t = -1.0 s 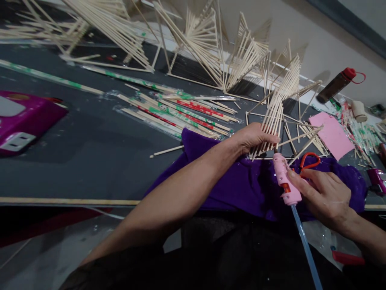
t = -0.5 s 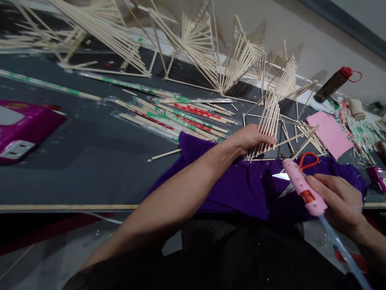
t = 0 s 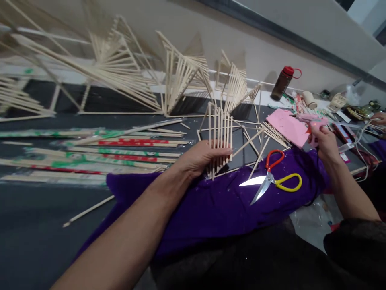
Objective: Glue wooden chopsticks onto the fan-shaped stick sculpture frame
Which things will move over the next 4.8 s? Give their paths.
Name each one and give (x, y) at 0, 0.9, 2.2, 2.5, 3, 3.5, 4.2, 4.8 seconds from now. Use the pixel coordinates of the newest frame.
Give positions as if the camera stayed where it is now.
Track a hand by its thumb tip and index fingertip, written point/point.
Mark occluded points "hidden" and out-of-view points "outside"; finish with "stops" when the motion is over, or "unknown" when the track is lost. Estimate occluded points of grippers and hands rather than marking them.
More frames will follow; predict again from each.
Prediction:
pink hot glue gun: (315, 126) hidden (294, 132) stops

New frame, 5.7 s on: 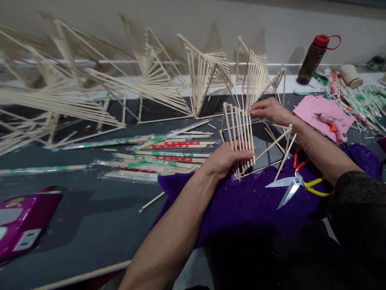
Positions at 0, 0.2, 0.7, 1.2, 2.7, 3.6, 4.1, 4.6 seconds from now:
single wooden chopstick: (285, 157) (285, 157) (285, 157) (285, 157) (285, 157) (285, 159) (311, 111) (305, 54)
left hand: (258, 155)/(254, 151) (258, 156)/(253, 151) (258, 155)/(253, 151) (257, 154)/(254, 149) (257, 156)/(255, 149) (257, 145)/(252, 144) (257, 143)/(253, 141) (256, 147)/(254, 143)
right hand: (249, 115)/(248, 116) (249, 115)/(248, 116) (249, 115)/(248, 116) (250, 114)/(247, 115) (251, 114)/(249, 115) (293, 138)/(290, 136) (323, 80)/(319, 83) (333, 13)/(309, 27)

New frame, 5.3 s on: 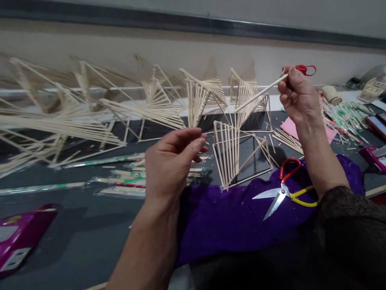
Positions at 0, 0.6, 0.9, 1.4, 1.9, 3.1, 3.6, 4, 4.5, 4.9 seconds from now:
single wooden chopstick: (261, 93) (264, 94) (251, 70) (167, 105) (204, 123) (240, 150) (275, 174) (299, 137) (254, 127) (243, 140)
left hand: (214, 138)/(208, 132) (243, 106)/(244, 105) (222, 105)/(222, 97) (165, 133)/(154, 125) (201, 142)/(192, 142) (233, 168)/(230, 166) (271, 185)/(269, 180) (282, 209)/(283, 198) (224, 163)/(213, 147) (239, 166)/(239, 157)
right hand: (287, 68)/(282, 69) (276, 76)/(259, 82) (255, 134)/(254, 132) (327, 71)/(328, 73) (306, 87)/(312, 89) (291, 142)/(289, 144) (286, 158)/(282, 151) (319, 111)/(322, 109) (254, 104)/(256, 99) (241, 121)/(242, 117)

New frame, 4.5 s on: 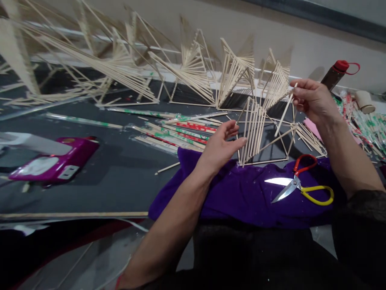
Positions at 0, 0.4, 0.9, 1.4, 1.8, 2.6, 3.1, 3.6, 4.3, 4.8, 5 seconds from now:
single wooden chopstick: (285, 111) (270, 124) (267, 129) stops
left hand: (247, 140)/(238, 124) (261, 146)/(259, 139) (262, 151)/(264, 144) (263, 153)/(263, 143) (264, 152)/(262, 146) (264, 152)/(262, 146) (264, 152)/(261, 146) (264, 152)/(262, 145) stops
right hand: (290, 89)/(292, 85) (270, 105)/(271, 101) (269, 111)/(268, 107) (266, 113)/(266, 109) (265, 115)/(265, 111) (265, 117)/(262, 116) (265, 117)/(262, 115) (264, 116)/(262, 115) (285, 111)/(282, 110) (346, 145)/(348, 149) (339, 149)/(344, 151)

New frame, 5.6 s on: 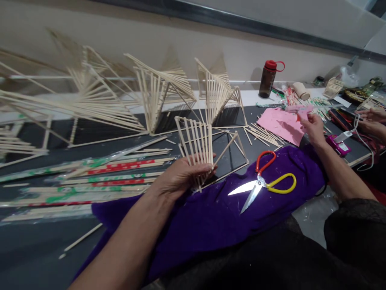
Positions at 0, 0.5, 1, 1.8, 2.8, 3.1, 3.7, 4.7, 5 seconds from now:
pink hot glue gun: (303, 114) (258, 100) (233, 113) (233, 117) stops
right hand: (300, 119)/(305, 119) (264, 113)/(265, 105) (237, 125)/(237, 120) (236, 129)/(239, 125) stops

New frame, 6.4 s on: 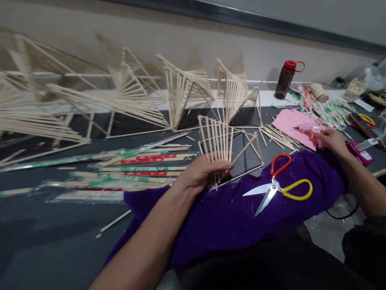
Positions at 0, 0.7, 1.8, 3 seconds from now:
pink hot glue gun: (298, 120) (306, 132) stops

